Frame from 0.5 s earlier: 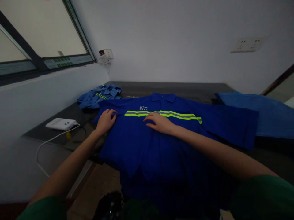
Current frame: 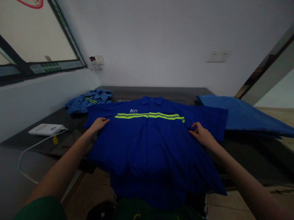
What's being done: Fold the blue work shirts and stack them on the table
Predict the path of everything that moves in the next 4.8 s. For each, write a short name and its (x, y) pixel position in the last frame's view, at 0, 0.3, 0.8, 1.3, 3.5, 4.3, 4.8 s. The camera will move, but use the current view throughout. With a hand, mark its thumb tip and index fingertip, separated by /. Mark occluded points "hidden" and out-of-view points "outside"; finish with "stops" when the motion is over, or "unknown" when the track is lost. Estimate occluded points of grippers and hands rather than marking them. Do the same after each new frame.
dark blue work shirt with reflective stripes: (148, 141) (146, 140) (142, 138) (143, 137) hidden (143, 135) (143, 135)
left hand: (112, 120)/(108, 123) (108, 119)/(105, 118) (142, 114)/(142, 109) (163, 116)/(162, 111) (161, 112)/(161, 108) (178, 115)/(181, 112) (189, 121)/(189, 115)
right hand: (190, 131)/(191, 128) (194, 134)/(190, 129) (224, 113)/(230, 111) (230, 108)/(224, 103) unknown

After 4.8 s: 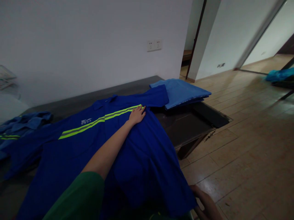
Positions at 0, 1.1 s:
right hand: (190, 201)/(182, 191) (152, 110)/(150, 105)

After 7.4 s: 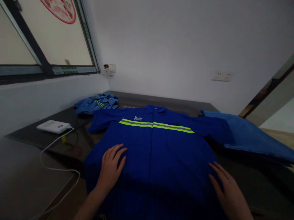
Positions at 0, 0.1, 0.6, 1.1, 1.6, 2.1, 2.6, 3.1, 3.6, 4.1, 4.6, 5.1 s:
dark blue work shirt with reflective stripes: (151, 156) (151, 156) (151, 156) (151, 156) (151, 156) (150, 139) (148, 135) (151, 137) (152, 136) (161, 140) (166, 141) (166, 141)
left hand: (123, 157)/(126, 150) (123, 148)/(125, 141) (126, 137)/(125, 130) (128, 132)/(128, 126) (134, 126)/(134, 120) (108, 116)/(107, 115) (111, 112)/(109, 112) unknown
right hand: (212, 177)/(210, 166) (204, 171)/(203, 161) (198, 161)/(193, 157) (193, 149)/(191, 144) (192, 147)/(192, 142) (126, 154)/(121, 154) (92, 163)/(94, 165) (89, 176)/(87, 179) (88, 183)/(89, 185) (126, 184)/(124, 183) (132, 216)/(135, 211) (144, 218)/(148, 214)

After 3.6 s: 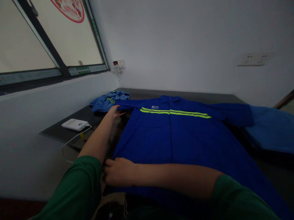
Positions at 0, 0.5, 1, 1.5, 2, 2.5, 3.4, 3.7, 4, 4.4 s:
dark blue work shirt with reflective stripes: (171, 136) (182, 140) (186, 141) (184, 140) (186, 143) (185, 145) (180, 149) (180, 146) (180, 146) (177, 139)
left hand: (122, 107)/(121, 105) (157, 99)/(155, 94) (173, 99)/(168, 93) (181, 104)/(178, 97) (185, 112)/(187, 107) (150, 189)/(149, 186) unknown
right hand: (109, 180)/(109, 182) (146, 186)/(144, 184) outside/(158, 215) outside/(170, 217) (176, 211)/(174, 213) (192, 174)/(181, 167) (174, 193)/(164, 171) (191, 177)/(180, 162) (186, 114)/(184, 111) (182, 113)/(184, 110)

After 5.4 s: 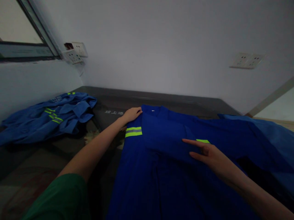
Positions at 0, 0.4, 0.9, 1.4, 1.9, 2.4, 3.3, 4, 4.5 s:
dark blue work shirt with reflective stripes: (175, 177) (172, 178) (173, 180) (170, 177) (170, 177) (169, 179) stops
left hand: (142, 112)/(141, 114) (142, 111)/(139, 115) (140, 111)/(141, 110) (148, 122)/(145, 115) (145, 130)/(149, 126) (146, 137)/(150, 134) (155, 155)/(152, 154) (156, 156)/(157, 148) (156, 159)/(165, 148)
right hand: (188, 152)/(181, 140) (187, 160)/(180, 146) (194, 148)/(189, 141) unknown

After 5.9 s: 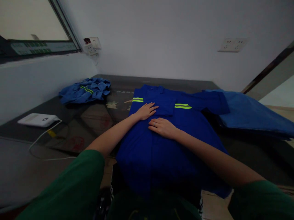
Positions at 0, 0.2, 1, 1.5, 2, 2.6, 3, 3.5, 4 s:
left hand: (155, 111)/(158, 107) (153, 108)/(153, 104) unknown
right hand: (152, 129)/(150, 129) (149, 136)/(145, 136) (149, 171)/(142, 167) (144, 189)/(147, 184) (144, 198)/(145, 198) (155, 121)/(153, 116) (153, 120)/(150, 118) (157, 120)/(151, 117) (156, 116)/(151, 113)

